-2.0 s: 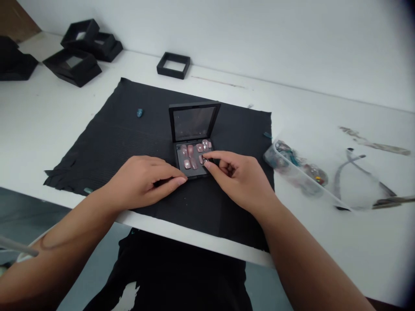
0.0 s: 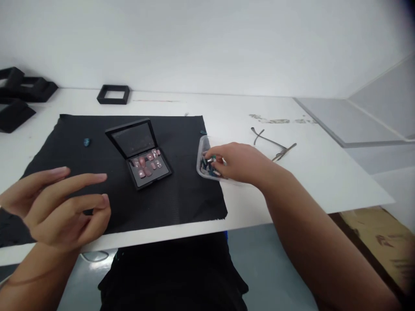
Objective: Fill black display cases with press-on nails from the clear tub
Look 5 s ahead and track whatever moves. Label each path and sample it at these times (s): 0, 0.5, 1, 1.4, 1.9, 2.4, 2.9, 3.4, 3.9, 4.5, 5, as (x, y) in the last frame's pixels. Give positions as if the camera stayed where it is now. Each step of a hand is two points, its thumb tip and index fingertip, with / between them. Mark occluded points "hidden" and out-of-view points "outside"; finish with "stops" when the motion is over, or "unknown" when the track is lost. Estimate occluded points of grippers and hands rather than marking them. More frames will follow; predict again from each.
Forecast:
pink press-on nail: hidden hidden hidden hidden hidden hidden (225, 165) (223, 175) (140, 194) (133, 215) (133, 211)
right hand: (217, 162)/(208, 160) (219, 160)/(217, 160) (220, 162)/(219, 164) (226, 173)/(220, 163) (219, 167)/(219, 168) (220, 172)/(220, 174) (223, 159)/(226, 162) (217, 168)/(228, 171) (137, 185)/(142, 194) (129, 207)/(133, 212) (129, 203)/(132, 206)

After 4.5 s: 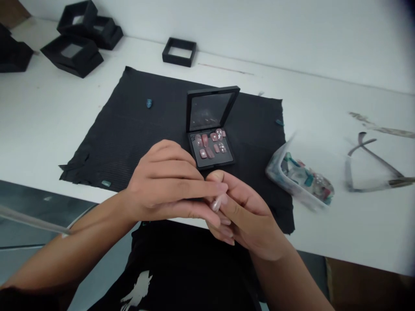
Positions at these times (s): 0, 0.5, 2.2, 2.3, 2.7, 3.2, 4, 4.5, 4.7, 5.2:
pink press-on nail: (217, 203) (213, 196) hidden hidden hidden hidden (217, 209) (215, 193) (250, 153) (226, 146)
left hand: (223, 216)/(223, 196) (220, 202)/(222, 200) (206, 180)/(209, 170) (208, 183)/(211, 166) (210, 188)/(220, 150) (211, 214)/(225, 177) (213, 215)/(231, 170) (212, 199)/(199, 185) (217, 213)/(209, 192) (204, 187)/(201, 180)
right hand: (214, 192)/(213, 198) (209, 186)/(211, 190) unknown

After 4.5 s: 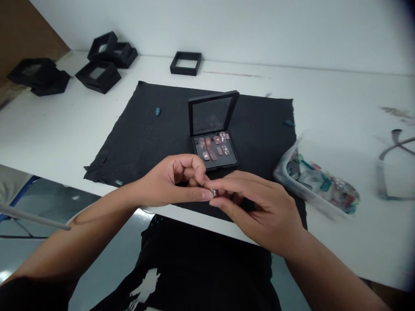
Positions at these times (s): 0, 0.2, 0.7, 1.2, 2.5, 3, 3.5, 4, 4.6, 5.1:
black display case with pink nails: (213, 133) (213, 133) (213, 133) (213, 133) (221, 152) (211, 155) (206, 151) (204, 152) (209, 165) (133, 122)
pink press-on nail: (214, 193) (249, 155) (231, 149) (232, 148) hidden hidden hidden hidden hidden hidden
left hand: (211, 198)/(199, 185) (215, 212)/(208, 191) (203, 187)/(201, 181) (201, 173)/(200, 165) (209, 167)/(220, 155) (211, 186)/(220, 158) (208, 173)/(212, 146) (208, 175)/(214, 153) (209, 189)/(213, 175) (141, 137)/(138, 125)
right hand: (214, 199)/(206, 192) (243, 161)/(241, 146) (231, 152)/(227, 145) (234, 150)/(234, 144) (250, 145)/(242, 134) (225, 165)/(226, 169) (217, 170)/(215, 166) (215, 172)/(215, 171) (228, 169)/(224, 173) (244, 157)/(221, 169)

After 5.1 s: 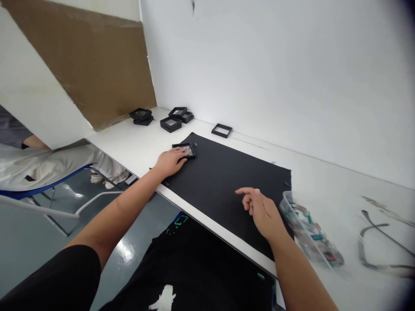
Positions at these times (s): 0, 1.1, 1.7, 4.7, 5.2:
black display case with pink nails: (185, 151) (159, 143) (158, 143) (140, 110) (139, 109)
left hand: (187, 161)/(187, 154) (164, 150)/(161, 145) (162, 151)/(159, 143) (142, 114)/(136, 110) (136, 108)/(130, 104)
right hand: (254, 188)/(237, 197) (240, 198)/(231, 203) (233, 199)/(231, 205) unknown

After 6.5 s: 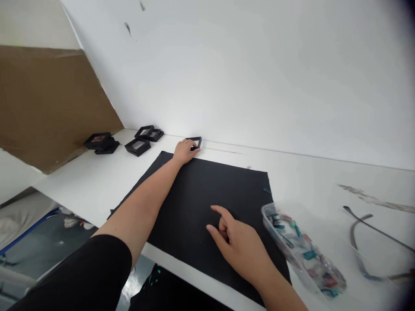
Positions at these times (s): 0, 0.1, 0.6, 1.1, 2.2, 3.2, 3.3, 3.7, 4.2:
empty black display case: (193, 143) (192, 143) (242, 182) (230, 210) (219, 204) (223, 224) (225, 225) (222, 220) (224, 218)
right hand: (211, 225)/(209, 210) (211, 225)/(210, 210) (233, 205)/(232, 199) (225, 215)/(222, 215) (227, 212)/(218, 208) (234, 211)/(226, 211) (238, 210)/(228, 213) (239, 233)/(226, 234) (231, 211)/(222, 207)

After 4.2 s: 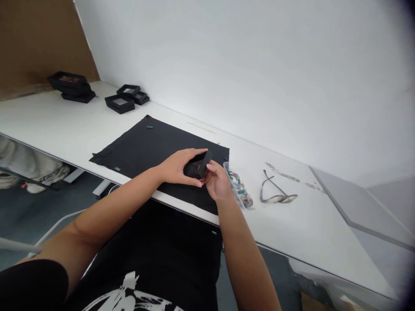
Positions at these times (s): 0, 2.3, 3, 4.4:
empty black display case: (198, 165) (199, 168) (198, 167) (193, 158)
left hand: (202, 187)/(209, 150) (207, 190)/(208, 157) (205, 192)/(207, 157) (182, 142)/(191, 132)
right hand: (204, 159)/(198, 159) (202, 161)/(196, 159) (199, 159)/(194, 158) (214, 165)/(213, 170)

